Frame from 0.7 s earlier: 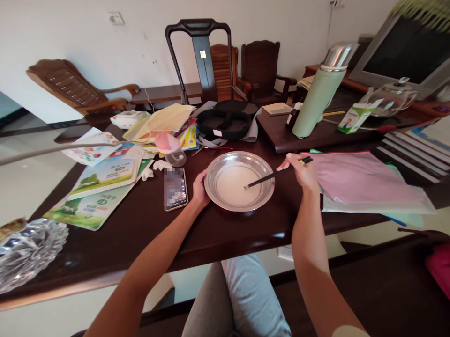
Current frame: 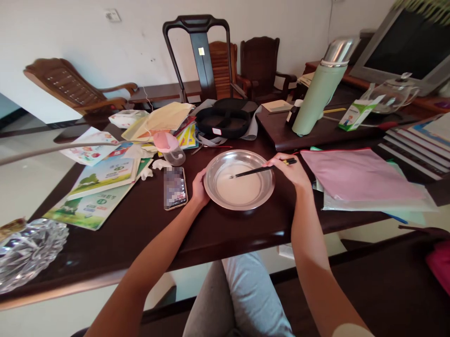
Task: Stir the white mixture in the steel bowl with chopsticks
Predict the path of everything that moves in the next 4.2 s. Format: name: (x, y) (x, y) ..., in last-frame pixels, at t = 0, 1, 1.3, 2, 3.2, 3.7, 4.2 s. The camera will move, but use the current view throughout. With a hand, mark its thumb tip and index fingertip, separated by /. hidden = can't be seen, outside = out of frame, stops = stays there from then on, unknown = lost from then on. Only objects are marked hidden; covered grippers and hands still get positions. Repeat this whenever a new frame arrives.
black chopsticks: (264, 168) (274, 167) (260, 173) (277, 171) (269, 169) (277, 170) (276, 172)
right hand: (267, 158)/(269, 167) (278, 151)/(278, 164) (266, 161)/(267, 170) (281, 150)/(281, 167) (274, 155)/(275, 166) (282, 149)/(281, 166) (281, 150)/(281, 167)

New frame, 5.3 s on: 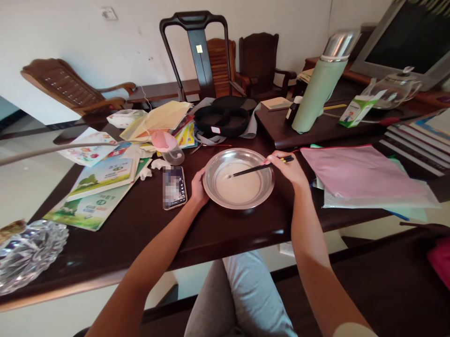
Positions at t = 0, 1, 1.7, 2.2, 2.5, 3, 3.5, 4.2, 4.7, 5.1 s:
black chopsticks: (261, 168) (273, 165) (259, 171) (262, 167) (265, 172) (260, 171) (262, 167) (272, 172) (262, 173) (265, 173)
right hand: (267, 157)/(267, 165) (279, 148)/(278, 162) (266, 158)/(266, 168) (268, 156)/(268, 166) (271, 155)/(271, 168) (266, 158)/(267, 168) (268, 156)/(269, 165) (278, 151)/(278, 167) (268, 157)/(269, 168) (272, 154)/(273, 167)

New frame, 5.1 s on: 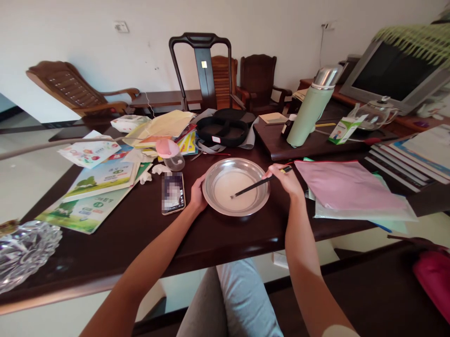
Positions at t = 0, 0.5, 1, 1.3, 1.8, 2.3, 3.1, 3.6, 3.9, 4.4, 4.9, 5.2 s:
black chopsticks: (262, 183) (256, 180) (262, 176) (257, 180) (263, 175) (271, 176) (265, 175) (270, 176) (258, 179) (265, 176) (271, 177) (258, 179)
right hand: (268, 165)/(269, 177) (263, 168)/(264, 177) (269, 164)/(269, 175) (264, 169)/(265, 178) (270, 164)/(269, 174) (277, 160)/(275, 173) (271, 162)/(270, 173) (276, 160)/(275, 174) (264, 167)/(264, 176) (271, 163)/(271, 174) (276, 160)/(275, 175) (265, 167)/(264, 176)

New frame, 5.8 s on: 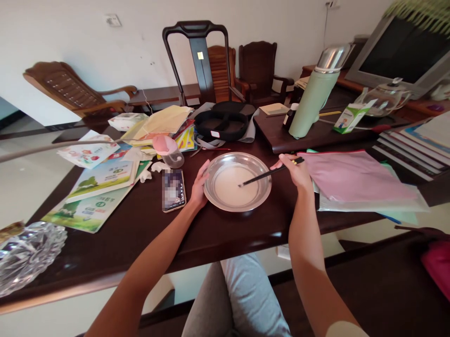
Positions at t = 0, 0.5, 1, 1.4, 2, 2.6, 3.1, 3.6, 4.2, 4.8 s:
black chopsticks: (271, 172) (266, 175) (258, 176) (261, 176) (268, 169) (266, 176) (257, 174) (264, 169) (267, 178) (261, 170)
right hand: (276, 154)/(276, 168) (270, 157)/(271, 170) (264, 162)/(265, 172) (267, 160)/(268, 171) (273, 154)/(272, 166) (269, 159)/(271, 172) (264, 162)/(266, 171) (269, 158)/(270, 168) (271, 158)/(272, 172) (269, 159)/(268, 168)

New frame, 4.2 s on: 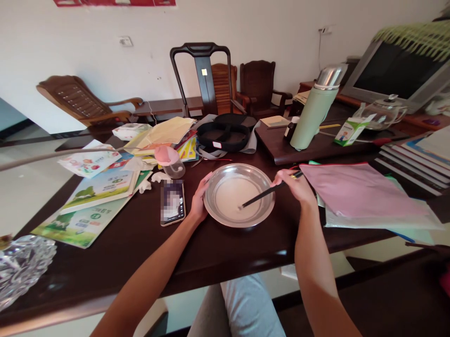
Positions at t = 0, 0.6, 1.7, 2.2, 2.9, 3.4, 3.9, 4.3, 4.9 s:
black chopsticks: (271, 190) (265, 182) (264, 191) (260, 186) (270, 189) (261, 187) (264, 182) (264, 182) (279, 186)
right hand: (275, 170)/(276, 184) (273, 171)/(272, 180) (270, 174)/(271, 185) (268, 175)/(269, 183) (274, 171)/(276, 184) (268, 175)/(271, 185) (270, 171)/(272, 181) (271, 171)/(271, 180) (283, 164)/(282, 180)

